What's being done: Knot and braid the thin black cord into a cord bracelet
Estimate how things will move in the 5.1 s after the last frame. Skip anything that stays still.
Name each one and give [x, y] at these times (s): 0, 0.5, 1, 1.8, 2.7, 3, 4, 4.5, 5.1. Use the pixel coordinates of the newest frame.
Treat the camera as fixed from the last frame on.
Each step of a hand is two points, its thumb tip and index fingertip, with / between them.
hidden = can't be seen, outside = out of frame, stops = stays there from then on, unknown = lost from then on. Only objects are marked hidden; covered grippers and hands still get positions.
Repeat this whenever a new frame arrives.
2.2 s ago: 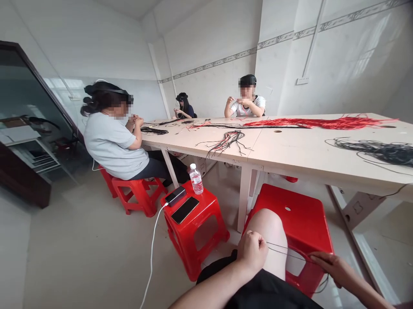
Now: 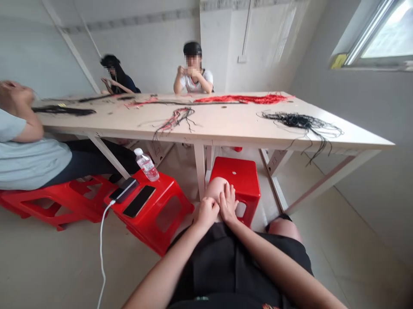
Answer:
left hand: [215, 204]/[217, 209] [218, 193]/[219, 199] [215, 190]/[213, 195] [213, 188]/[209, 190] [214, 187]/[210, 189] [212, 186]/[207, 188] [213, 186]/[209, 188] [218, 186]/[213, 188] [215, 185]/[209, 186]
right hand: [221, 192]/[226, 184] [222, 179]/[228, 170] [220, 173]/[227, 165] unknown

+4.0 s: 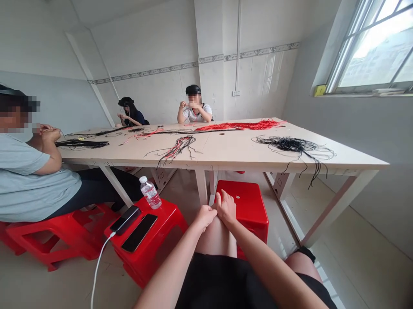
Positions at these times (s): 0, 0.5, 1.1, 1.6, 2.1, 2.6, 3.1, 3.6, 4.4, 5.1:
thin black cord: [217, 213] [221, 211] [219, 210] [219, 211] [213, 213] [207, 213] [205, 213] [209, 217] [219, 213] [229, 215]
left hand: [217, 212]/[212, 214] [221, 212]/[216, 214] [219, 210]/[212, 212] [219, 212]/[214, 213] [211, 213]/[210, 214] [197, 219]/[199, 214] [199, 215]/[198, 211] [203, 222]/[202, 218] [219, 217]/[218, 212] [221, 209]/[220, 213]
right hand: [218, 193]/[221, 189] [222, 192]/[225, 190] [220, 189]/[220, 200] [220, 190]/[220, 202] [221, 190]/[220, 202] [221, 190]/[221, 203] [222, 191]/[221, 203] [223, 191]/[221, 203] [222, 191]/[221, 203] [231, 192]/[224, 199]

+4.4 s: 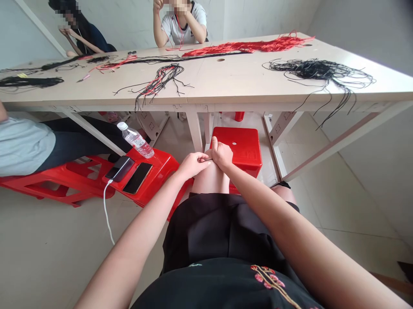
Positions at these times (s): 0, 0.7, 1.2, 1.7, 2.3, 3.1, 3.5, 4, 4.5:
thin black cord: [210, 160] [221, 161] [231, 139] [243, 113] [227, 119] [204, 127] [202, 149] [214, 153] [213, 155]
left hand: [210, 163]/[209, 159] [213, 156]/[211, 159] [236, 140]/[229, 146] [219, 114]/[219, 114] [171, 95]/[183, 108] [128, 113]/[143, 122] [148, 162]/[157, 149] [209, 167]/[214, 139] [214, 157]/[218, 156]
right hand: [214, 137]/[213, 150] [224, 137]/[216, 146] [232, 141]/[229, 144] [273, 113]/[272, 120] [280, 116]/[276, 123] [264, 121]/[263, 127] [251, 126]/[250, 132] [222, 147]/[223, 153] [216, 156]/[217, 162]

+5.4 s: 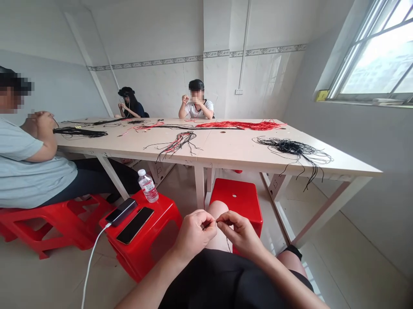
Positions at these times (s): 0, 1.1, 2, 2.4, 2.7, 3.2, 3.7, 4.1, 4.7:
thin black cord: [217, 222] [221, 230] [222, 249] [214, 231] [212, 234] [210, 236] [210, 233] [221, 241] [231, 234]
left hand: [212, 223]/[214, 228] [216, 232]/[216, 236] [222, 252]/[218, 253] [216, 232]/[211, 235] [212, 232]/[208, 233] [209, 234]/[207, 236] [209, 232]/[206, 235] [221, 242]/[219, 247] [210, 230]/[210, 235]
right hand: [219, 224]/[218, 226] [223, 227]/[223, 226] [216, 232]/[216, 233] [213, 239]/[214, 235] [214, 237]/[215, 243] [212, 239]/[211, 245] [214, 240]/[211, 245] [215, 247]/[213, 222] [249, 235]/[251, 244]

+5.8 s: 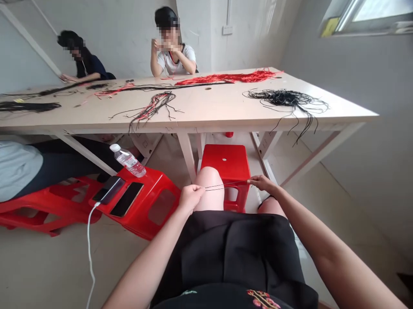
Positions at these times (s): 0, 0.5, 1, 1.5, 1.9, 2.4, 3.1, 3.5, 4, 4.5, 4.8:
thin black cord: [223, 186] [214, 190] [206, 184] [201, 178] [200, 178] stops
left hand: [205, 189]/[204, 192] [208, 191]/[207, 193] [204, 184]/[203, 187] [200, 180]/[198, 183] [199, 179]/[196, 181] [200, 176]/[196, 178] [200, 175]/[195, 177] [201, 174]/[196, 177] [202, 176]/[198, 177] stops
right hand: [247, 181]/[249, 185] [223, 175]/[224, 166] [207, 167]/[212, 158] [203, 161]/[210, 152] unknown

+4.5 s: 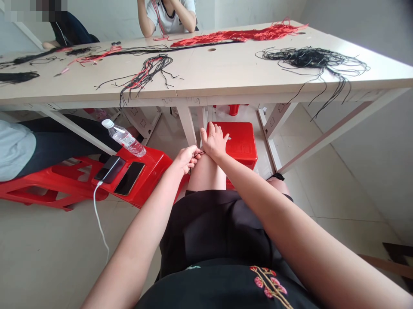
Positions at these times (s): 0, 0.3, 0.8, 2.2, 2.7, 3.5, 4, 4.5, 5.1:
thin black cord: [201, 152] [202, 153] [201, 154] [195, 158] [193, 159] [190, 158] [204, 152] [206, 151] [216, 149]
left hand: [201, 152]/[202, 154] [202, 153]/[202, 154] [199, 155]/[198, 156] [189, 165]/[188, 161] [186, 159]/[185, 161] [184, 157]/[183, 159] [207, 156]/[203, 151] [207, 154]/[206, 148] [215, 145]/[208, 142]
right hand: [203, 129]/[210, 123] [202, 128]/[210, 122] [201, 128]/[209, 122] [203, 129]/[209, 124] [204, 130]/[209, 126] [204, 130]/[207, 129] [205, 130]/[208, 128] [210, 130]/[206, 134] [215, 148]/[212, 146]

